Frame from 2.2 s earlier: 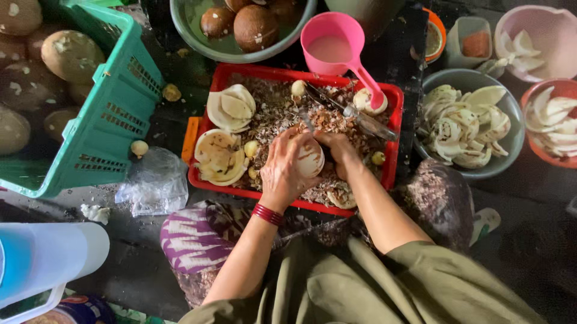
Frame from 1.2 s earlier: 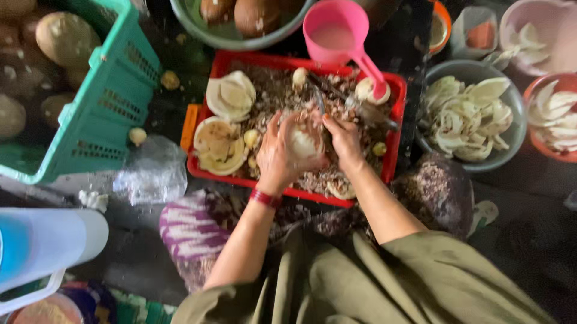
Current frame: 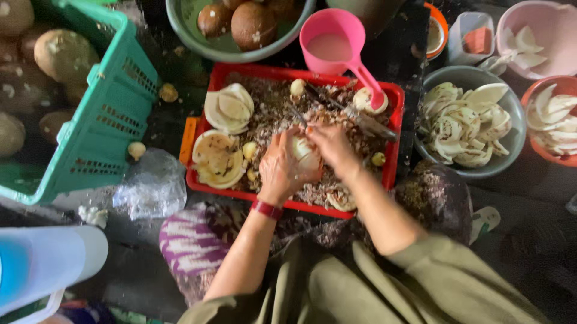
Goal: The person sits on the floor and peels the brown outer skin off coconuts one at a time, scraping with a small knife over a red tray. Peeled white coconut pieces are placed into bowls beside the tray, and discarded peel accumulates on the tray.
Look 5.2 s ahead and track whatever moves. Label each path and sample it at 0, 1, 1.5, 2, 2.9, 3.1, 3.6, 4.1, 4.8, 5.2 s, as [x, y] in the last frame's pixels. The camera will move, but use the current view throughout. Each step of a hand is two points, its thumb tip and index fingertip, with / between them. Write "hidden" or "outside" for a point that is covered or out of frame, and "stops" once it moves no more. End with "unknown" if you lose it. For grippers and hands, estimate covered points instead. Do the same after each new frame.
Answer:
small black peeler: [300, 119] [310, 124] [314, 126] [324, 118] [313, 125] [310, 127] [307, 118] [327, 122] [306, 119] [290, 149]
left hand: [318, 175]/[297, 130] [317, 162]/[296, 128] [323, 176]/[301, 127] [321, 175]/[292, 130] [315, 161]/[296, 128] [315, 178]/[297, 130] [317, 173]/[296, 133] [320, 176]/[298, 129] [311, 168]/[302, 135] [311, 160]/[293, 129]
right hand: [307, 136]/[300, 135] [309, 134]/[306, 134] [321, 132]/[311, 136] [330, 130]/[318, 128] [316, 139]/[316, 130] [325, 151]/[302, 143] [314, 136]/[305, 140] [322, 133]/[311, 135] [313, 136]/[305, 135] [310, 143]/[309, 143]

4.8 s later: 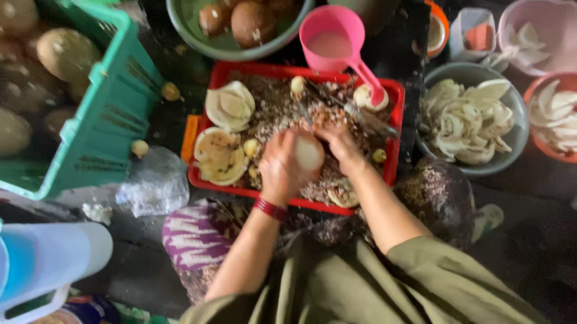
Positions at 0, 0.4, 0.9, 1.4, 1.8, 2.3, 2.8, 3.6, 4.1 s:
small black peeler: [307, 117] [290, 146] [304, 119] [316, 119] [304, 124] [271, 145] hidden hidden hidden
left hand: [312, 166]/[303, 132] [312, 158]/[294, 126] [316, 170]/[297, 135] [313, 172]/[298, 131] [316, 172]/[295, 136] [312, 161]/[292, 129] stops
right hand: [314, 133]/[306, 133] [311, 140]/[310, 141] [309, 134]/[301, 138] [312, 137]/[310, 138] [313, 136]/[304, 144] [300, 146]/[300, 136] [311, 150]/[310, 144] [315, 137]/[308, 133] [310, 138]/[310, 148]

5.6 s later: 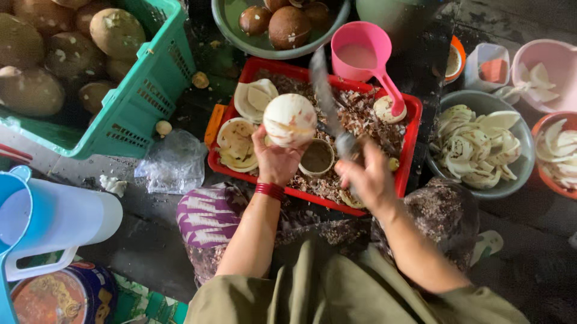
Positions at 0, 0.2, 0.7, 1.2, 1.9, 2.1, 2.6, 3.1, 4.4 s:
peeled white coconut: [289, 120] [299, 118] [291, 126] [293, 131] [322, 145] hidden hidden hidden hidden
white coconut half: hidden hidden hidden hidden hidden [304, 160] [253, 44] [257, 39] [360, 39]
white coconut half: hidden hidden hidden hidden hidden [352, 153] [320, 53] hidden [391, 84]
large curved knife: [335, 121] [315, 144] [311, 138] [320, 156] [332, 135] stops
left hand: [257, 125]/[287, 115] [265, 125]/[293, 110] [265, 122]/[287, 109] [266, 125]/[286, 114] [331, 163]/[322, 122] [305, 164]/[317, 132] [266, 48]/[235, 16] [252, 43]/[230, 25] [350, 46]/[350, 19]
right hand: [346, 160]/[348, 150] [324, 170]/[331, 159] [313, 173]/[318, 159] [322, 169]/[327, 150] [338, 160]/[332, 124] [356, 166]/[338, 128] [351, 47]/[345, 27] [358, 60]/[355, 56] [402, 86]/[409, 66]

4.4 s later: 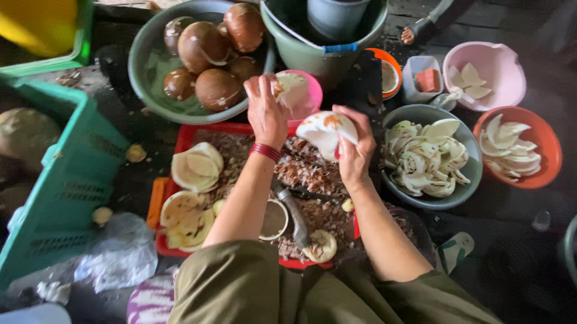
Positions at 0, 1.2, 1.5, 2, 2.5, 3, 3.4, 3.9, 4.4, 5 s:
white coconut half: [288, 91] [254, 176] [329, 179] [426, 144] hidden hidden hidden hidden hidden hidden
white coconut half: [326, 132] [329, 175] [354, 175] [442, 136] hidden hidden hidden hidden hidden hidden
small black peeler: [316, 195] [316, 195] [316, 195] [316, 195] [316, 195] [316, 195] [314, 180] [335, 160] [284, 180] [277, 173]
brown-skinned coconut: [218, 89] [218, 89] [218, 89] [218, 89] [218, 89] [218, 89] [218, 89] [207, 81] [206, 87] [269, 220]
left hand: [280, 98]/[273, 75] [259, 194]/[247, 168] [326, 203]/[310, 169] [252, 186]/[236, 166] [213, 197]/[217, 197] [217, 177]/[211, 178] [220, 111]/[198, 88] [179, 68]/[190, 62] [225, 97]/[182, 76] [294, 229]/[253, 201]
right hand: [337, 133]/[338, 114] [322, 175]/[318, 163] [368, 173]/[351, 165] [425, 157]/[425, 134] [360, 143]/[354, 138] [313, 200]/[309, 172] [330, 193]/[318, 168] [334, 181]/[341, 164] [292, 195]/[291, 181] [298, 186]/[288, 178]

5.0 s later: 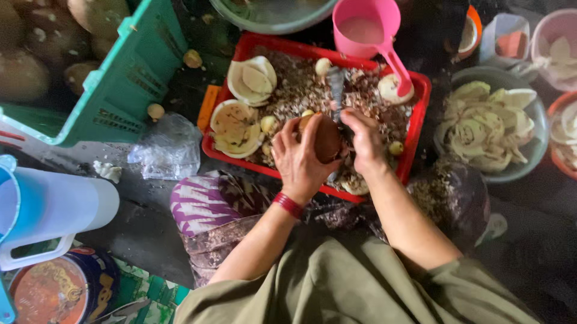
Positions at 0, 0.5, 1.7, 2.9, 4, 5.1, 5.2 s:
small black peeler: [336, 95] [341, 100] [292, 131] [332, 108] [328, 112] [317, 112] [332, 99]
left hand: [339, 155]/[311, 112] [330, 163]/[296, 109] [328, 145]/[309, 114] [331, 159]/[316, 115] [329, 160]/[321, 116] [329, 151]/[318, 109] [329, 158]/[318, 111]
right hand: [351, 116]/[341, 108] [343, 115]/[333, 109] [315, 139]/[317, 125] [332, 126]/[325, 125] [334, 113]/[328, 112] [332, 121]/[332, 113] [331, 118]/[320, 116]

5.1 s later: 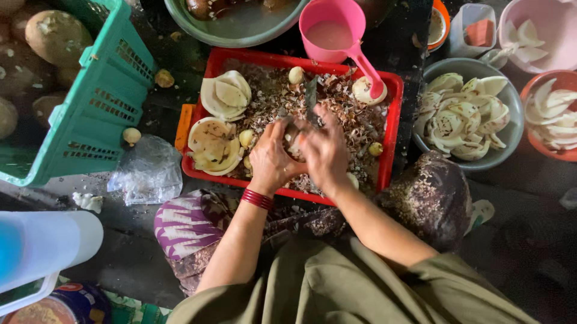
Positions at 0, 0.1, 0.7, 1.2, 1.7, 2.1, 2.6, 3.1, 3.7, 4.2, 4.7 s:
small black peeler: [293, 121] [307, 107] [294, 120] [274, 134] [304, 118] [305, 115] [306, 112] [305, 111] [290, 124] [277, 135] [298, 112]
left hand: [311, 159]/[294, 118] [311, 165]/[294, 120] [309, 158]/[294, 119] [316, 159]/[290, 121] [315, 169]/[287, 119] [311, 170]/[290, 119] [310, 167]/[277, 122] [313, 167]/[287, 122] [310, 160]/[293, 116] stops
right hand: [309, 129]/[309, 120] [309, 125]/[298, 124] [312, 127]/[309, 122] [302, 136]/[304, 125] [310, 131]/[310, 122] [299, 126]/[302, 119] [312, 124]/[302, 123] [307, 128]/[299, 129] [309, 133]/[316, 112] [304, 131]/[302, 125] [300, 125]/[297, 123]

